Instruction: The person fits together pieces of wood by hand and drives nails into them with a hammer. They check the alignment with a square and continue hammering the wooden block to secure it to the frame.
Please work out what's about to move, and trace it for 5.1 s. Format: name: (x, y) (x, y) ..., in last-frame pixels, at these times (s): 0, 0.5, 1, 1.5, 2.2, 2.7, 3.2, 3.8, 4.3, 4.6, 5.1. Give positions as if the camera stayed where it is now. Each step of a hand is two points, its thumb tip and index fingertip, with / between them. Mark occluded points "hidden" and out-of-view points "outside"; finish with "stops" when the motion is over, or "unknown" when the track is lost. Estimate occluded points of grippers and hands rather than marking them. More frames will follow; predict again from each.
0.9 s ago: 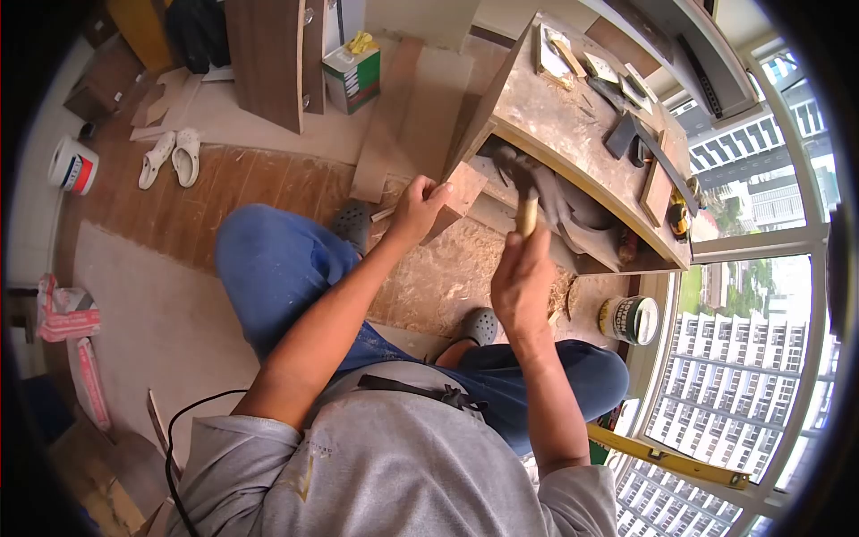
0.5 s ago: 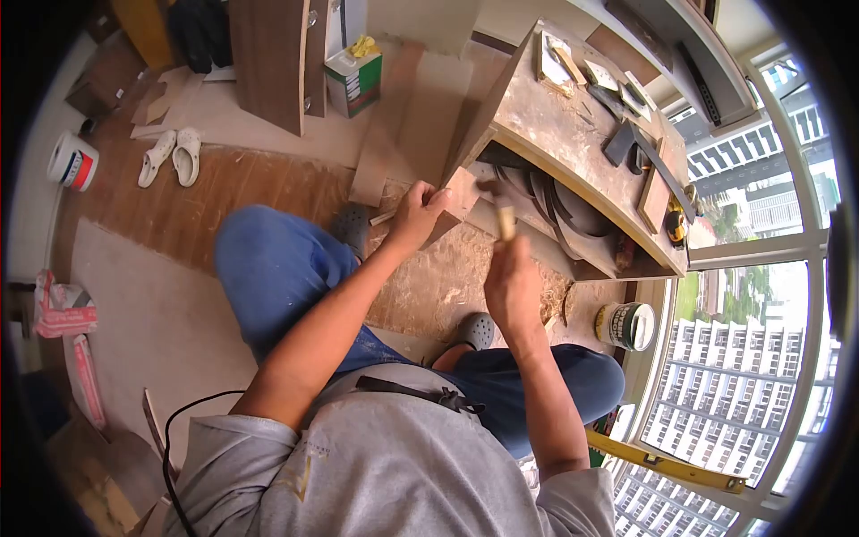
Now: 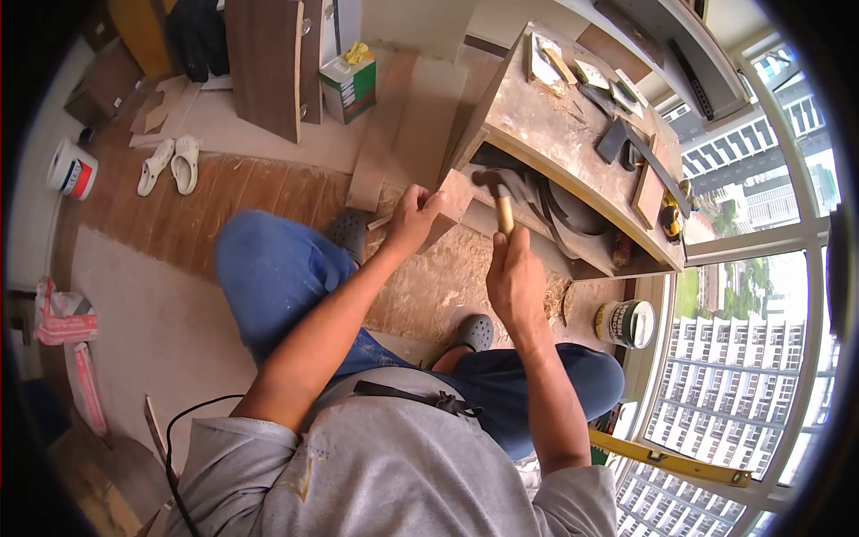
claw hammer with wooden handle: (506, 223) (571, 237) (612, 259) (608, 260) (542, 262) (531, 251) (485, 234) (491, 227) (497, 218) (479, 226) (482, 218)
left hand: (442, 192)/(428, 201) (435, 180)/(433, 190) (559, 98)/(557, 95) (486, 128)/(483, 129) (436, 191)/(436, 192) (440, 196)/(437, 195) (440, 196)/(435, 196) (442, 193)/(438, 191) (439, 194)/(437, 192) (436, 194)/(434, 192) (441, 198)/(439, 196)
right hand: (493, 233)/(504, 237) (569, 242)/(570, 252) (617, 255)/(602, 264) (610, 254)/(591, 250) (545, 253)/(526, 249) (528, 246)/(515, 245) (483, 244)/(490, 235) (486, 238)/(494, 232) (490, 231)/(500, 222) (477, 239)/(488, 238) (479, 228)/(487, 229)

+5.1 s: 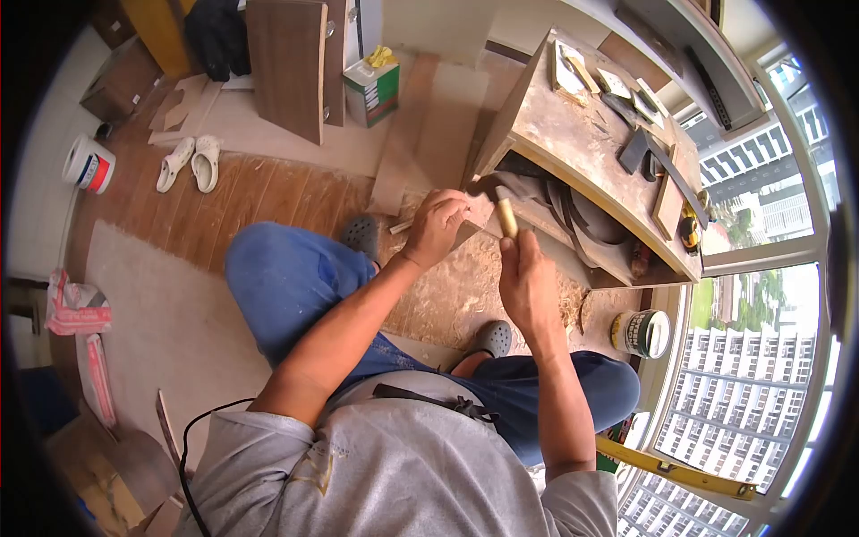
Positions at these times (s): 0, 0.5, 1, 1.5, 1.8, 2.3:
claw hammer with wooden handle: (509, 227) (524, 220) (559, 221) (529, 244) (537, 245) (535, 237)
left hand: (467, 205)/(465, 204) (462, 203)/(462, 200) (463, 213)/(461, 192) (472, 235)/(473, 210) (465, 239)/(465, 222) (470, 240)/(468, 223)
right hand: (506, 237)/(513, 238) (516, 231)/(524, 230) (552, 230)/(557, 234) (527, 258)/(533, 250) (531, 260)/(537, 240) (527, 253)/(534, 234)

